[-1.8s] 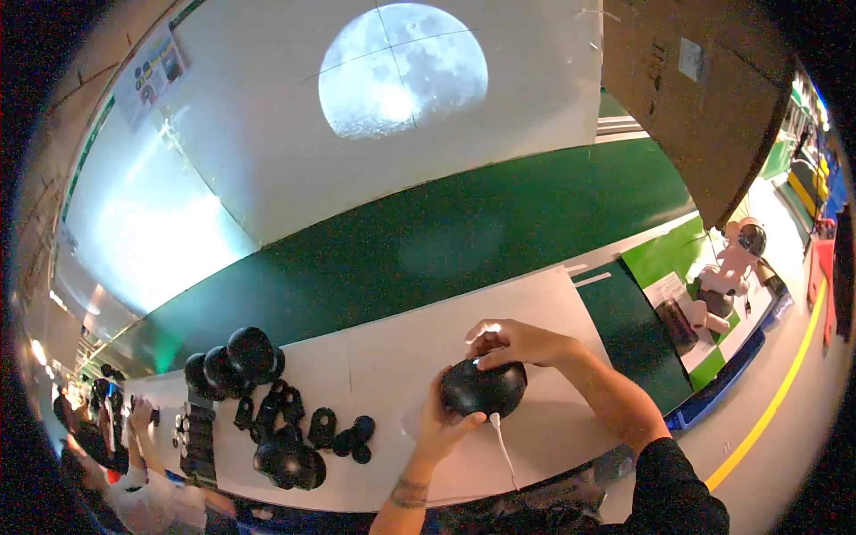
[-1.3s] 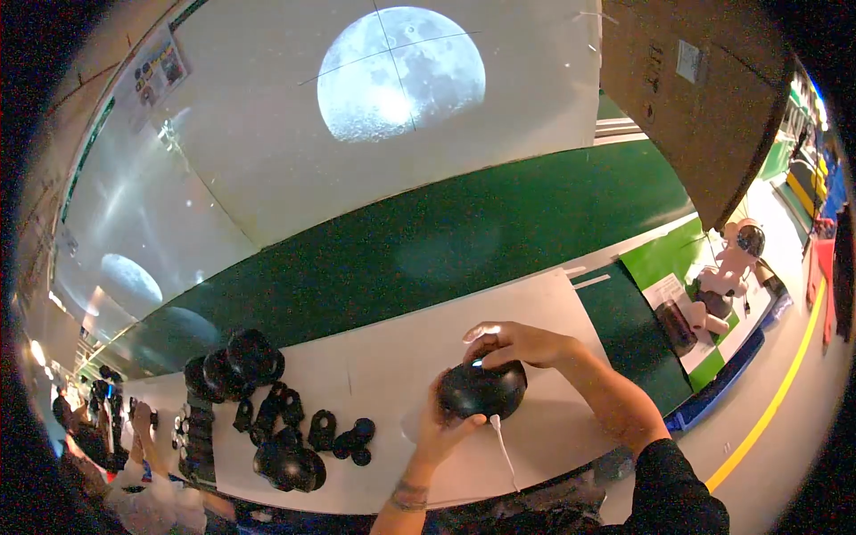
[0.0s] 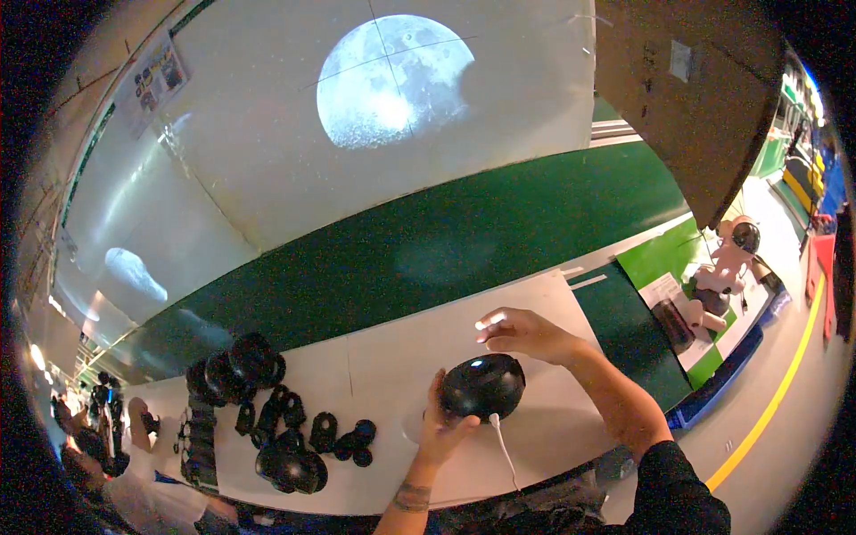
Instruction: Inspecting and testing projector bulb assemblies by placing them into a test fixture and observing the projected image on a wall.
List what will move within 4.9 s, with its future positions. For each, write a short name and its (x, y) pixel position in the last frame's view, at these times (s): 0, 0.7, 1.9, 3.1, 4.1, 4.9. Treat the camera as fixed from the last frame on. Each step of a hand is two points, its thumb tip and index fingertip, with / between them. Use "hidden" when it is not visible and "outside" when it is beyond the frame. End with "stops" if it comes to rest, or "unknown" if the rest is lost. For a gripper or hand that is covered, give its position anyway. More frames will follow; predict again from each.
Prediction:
black round projector: (481, 388) (473, 388) (478, 391) (477, 384) (364, 292) (364, 292)
black round projector: (290, 465) (290, 465) (290, 465) (290, 465) (282, 467) (474, 425)
white power cable: (506, 453) (506, 453) (506, 453) (522, 461) (512, 447) (594, 411)
left hand: (477, 419)/(448, 372) (490, 430)/(442, 371) (498, 429)/(447, 372) (498, 416)/(449, 363) (309, 462)/(254, 474) (476, 471)/(446, 400)
right hand: (487, 342)/(478, 327) (504, 420)/(494, 382) (506, 415)/(496, 352) (490, 437)/(486, 433) (480, 427)/(472, 426) (544, 396)/(546, 383)

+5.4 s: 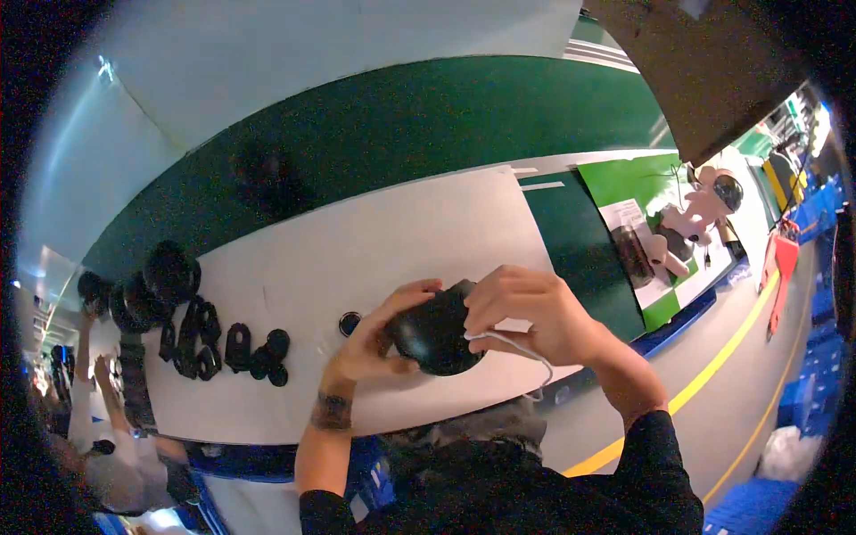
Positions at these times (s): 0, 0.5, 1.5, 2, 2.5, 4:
black round projector: (439, 330) (439, 340) (438, 337) (439, 304) (421, 268) (418, 261)
white power cable: (532, 356) (481, 407) (456, 413) (430, 364) stops
left hand: (419, 377)/(434, 295) (415, 373)/(420, 311) (424, 388)/(409, 295) (428, 347)/(405, 279) (401, 292)/(396, 258) (290, 293)/(281, 277)
right hand: (478, 344)/(480, 329) (473, 377)/(475, 373) (469, 373)/(463, 370) (460, 349)/(479, 262) (426, 306)/(445, 217) (425, 298)/(446, 216)

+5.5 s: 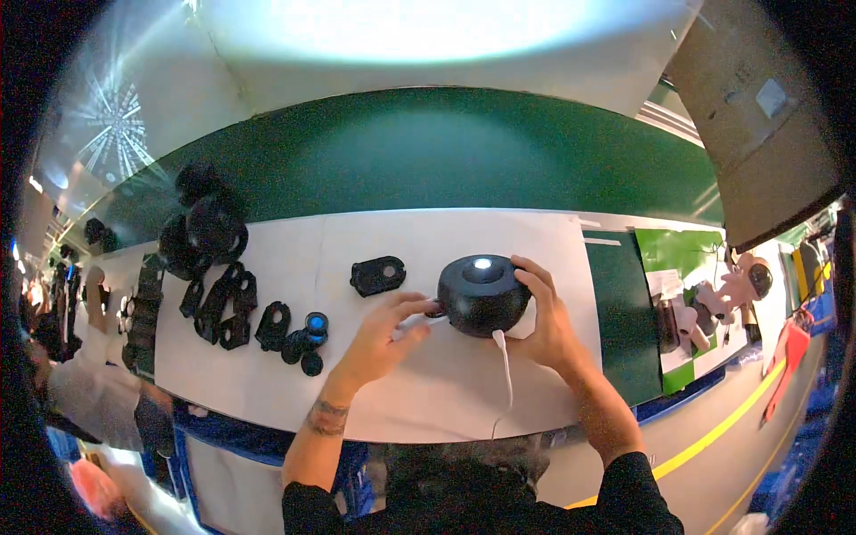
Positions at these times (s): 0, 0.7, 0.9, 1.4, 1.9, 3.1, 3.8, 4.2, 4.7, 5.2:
black round projector: (483, 296) (467, 305) (471, 305) (477, 303) (467, 306) (468, 306) (467, 306) (464, 302) (464, 301) (468, 307)
left hand: (432, 336)/(433, 306) (456, 331)/(445, 269) (454, 333)/(446, 271) (458, 323)/(447, 270) (445, 307)/(444, 280) (438, 303)/(437, 276) (439, 300)/(438, 277) (440, 286)/(444, 278) (434, 283)/(440, 275) (431, 288)/(434, 275)
right hand: (495, 336)/(518, 272) (471, 349)/(502, 279) (469, 351)/(504, 280) (532, 291)/(509, 268) (463, 276)/(468, 283) (473, 279)/(455, 246) (467, 272)/(450, 251) (462, 265)/(452, 243) (464, 266)/(455, 245) (480, 262)/(481, 260)

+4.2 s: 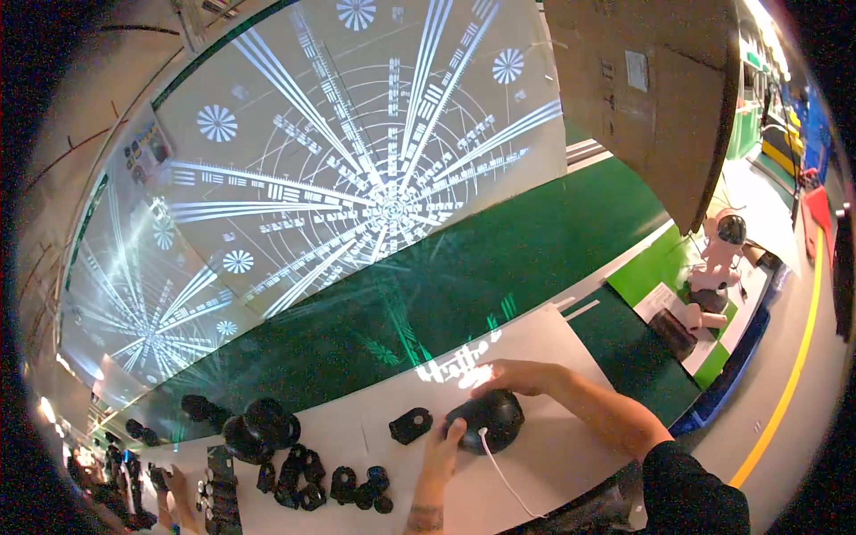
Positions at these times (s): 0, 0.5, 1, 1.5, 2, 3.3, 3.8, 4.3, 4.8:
left hand: (460, 418)/(465, 414) (454, 417)/(462, 413) (454, 423)/(456, 414) (420, 419)/(421, 413) (419, 419)/(420, 414) (419, 417)/(423, 413) (419, 417)/(422, 413) (419, 418)/(423, 413) (430, 424)/(427, 413)
right hand: (472, 395)/(462, 384) (474, 395)/(465, 385) (484, 386)/(489, 386) (528, 371)/(526, 371) stops

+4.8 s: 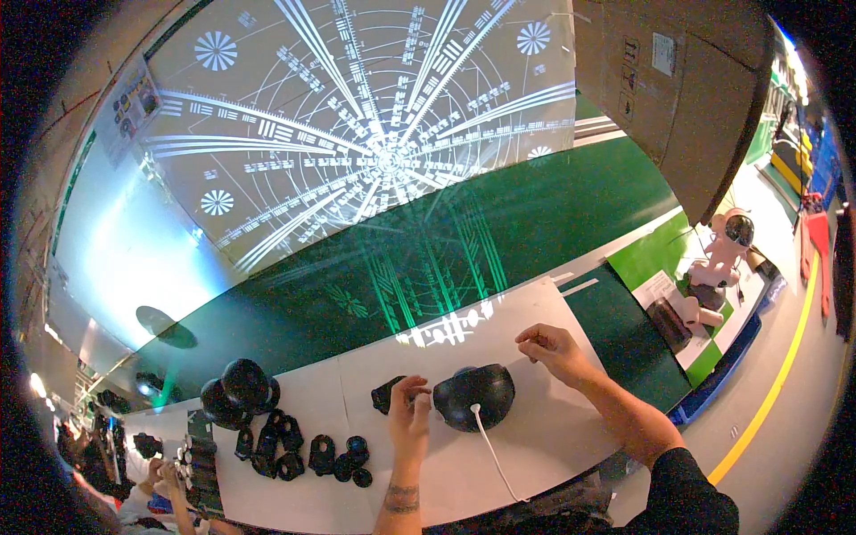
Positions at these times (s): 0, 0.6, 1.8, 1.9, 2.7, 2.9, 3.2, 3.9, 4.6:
left hand: (421, 392)/(418, 379) (472, 429)/(430, 368) (479, 435)/(448, 372) (480, 435)/(448, 371) (480, 438)/(452, 368) (481, 439)/(441, 363) (482, 440)/(442, 365) (482, 442)/(443, 366) (471, 433)/(445, 378)
right hand: (520, 346)/(518, 343) (493, 424)/(474, 347) (484, 430)/(457, 381) (484, 430)/(456, 380) (483, 432)/(457, 385) (485, 432)/(459, 385) (486, 436)/(459, 387) (486, 439)/(458, 387) (487, 422)/(481, 347)

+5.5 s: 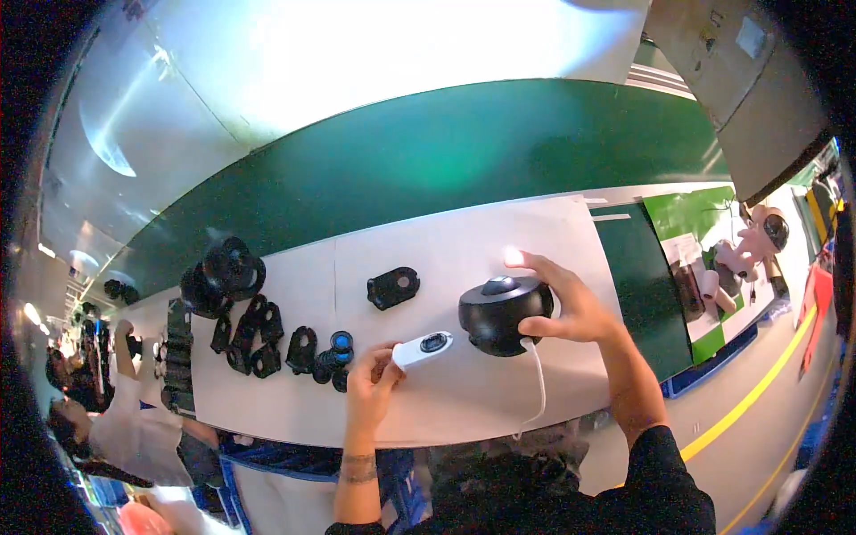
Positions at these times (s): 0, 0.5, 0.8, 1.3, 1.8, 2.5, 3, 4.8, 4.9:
black round projector: (506, 314) (507, 315) (507, 311) (491, 310) (488, 297) (492, 303) stops
black slide tray: (393, 288) (393, 288) (399, 310) (450, 308) hidden hidden hidden hidden hidden
white slide tray with round disc: (423, 349) (445, 343) (445, 343) (445, 343) (445, 343) hidden hidden hidden hidden
left hand: (401, 363)/(401, 352) (401, 304)/(390, 273) (404, 328)/(396, 296) (490, 335)/(438, 278) (490, 327)/(448, 263) (490, 318)/(464, 278) stops
right hand: (519, 329)/(521, 258) (522, 335)/(520, 262) (521, 328)/(519, 260) (500, 335)/(501, 259) (490, 265)/(472, 246) stops

